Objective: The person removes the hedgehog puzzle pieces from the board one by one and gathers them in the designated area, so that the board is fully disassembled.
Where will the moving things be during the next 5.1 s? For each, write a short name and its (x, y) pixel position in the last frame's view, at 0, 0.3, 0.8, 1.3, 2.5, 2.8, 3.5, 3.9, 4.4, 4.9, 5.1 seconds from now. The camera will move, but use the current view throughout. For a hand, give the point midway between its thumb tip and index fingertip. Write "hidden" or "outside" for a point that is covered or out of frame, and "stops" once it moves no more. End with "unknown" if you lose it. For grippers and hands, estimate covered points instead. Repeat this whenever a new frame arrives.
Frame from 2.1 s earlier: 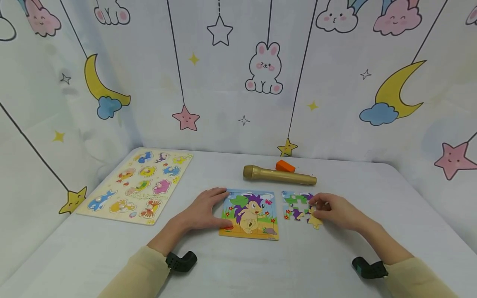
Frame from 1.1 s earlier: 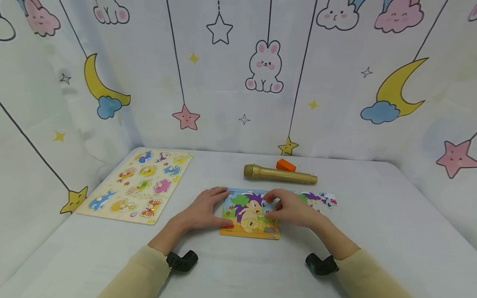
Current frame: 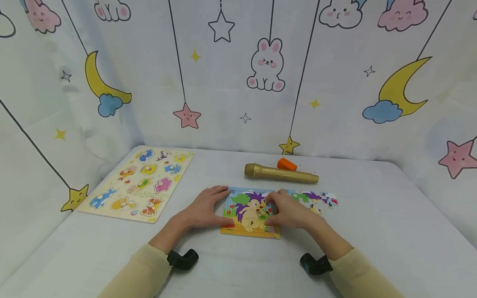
jigsaw piece with hedgehog face and red flower: (265, 210) (264, 209) (267, 208) (285, 207) (338, 216) stops
right hand: (266, 215) (266, 214) (269, 209) (289, 204) (339, 213) (337, 214) (329, 206) (299, 200) (262, 201) (240, 214) (239, 217)

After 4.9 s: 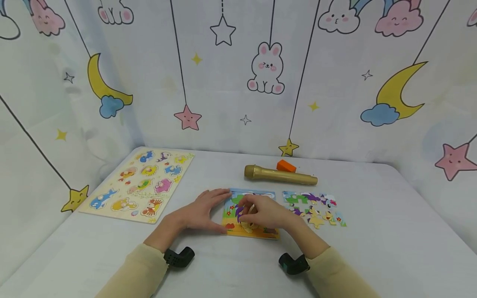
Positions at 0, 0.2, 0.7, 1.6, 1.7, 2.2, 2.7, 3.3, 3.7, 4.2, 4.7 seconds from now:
corner jigsaw piece with red apples: (233, 223) (233, 223) (233, 223) (231, 223) (231, 223) (233, 221) (234, 220) (257, 216) (281, 225) (295, 234) (296, 235)
right hand: (240, 215) (239, 218) (237, 221) (235, 221) (235, 222) (236, 218) (237, 210) (260, 204) (283, 214) (297, 224) (297, 225)

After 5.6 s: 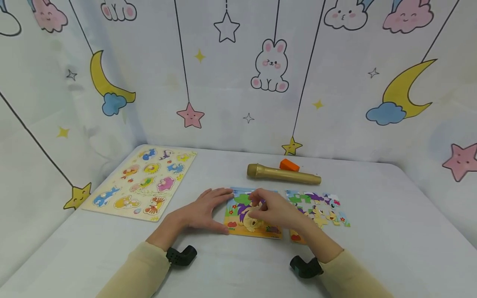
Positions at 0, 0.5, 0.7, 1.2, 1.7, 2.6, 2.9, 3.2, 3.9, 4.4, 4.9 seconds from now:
jigsaw piece with hedgehog belly and feet: (253, 224) (253, 224) (252, 225) (253, 224) (254, 222) (263, 209) (284, 214) (307, 223) (323, 235) stops
right hand: (250, 208) (245, 215) (246, 216) (254, 224) (257, 225) (271, 206) (290, 209) (313, 219) (328, 231) stops

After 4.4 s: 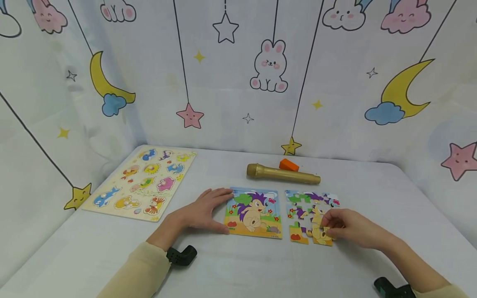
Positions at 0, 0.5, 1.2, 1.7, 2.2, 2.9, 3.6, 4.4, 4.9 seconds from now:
corner jigsaw piece with gray rock: (271, 228) (271, 228) (271, 228) (271, 228) (271, 227) (271, 225) (287, 221) (335, 231) (346, 239)
right hand: (326, 232) (326, 232) (298, 215) (273, 215) (268, 222) (270, 221) (290, 213) (334, 222) (344, 230)

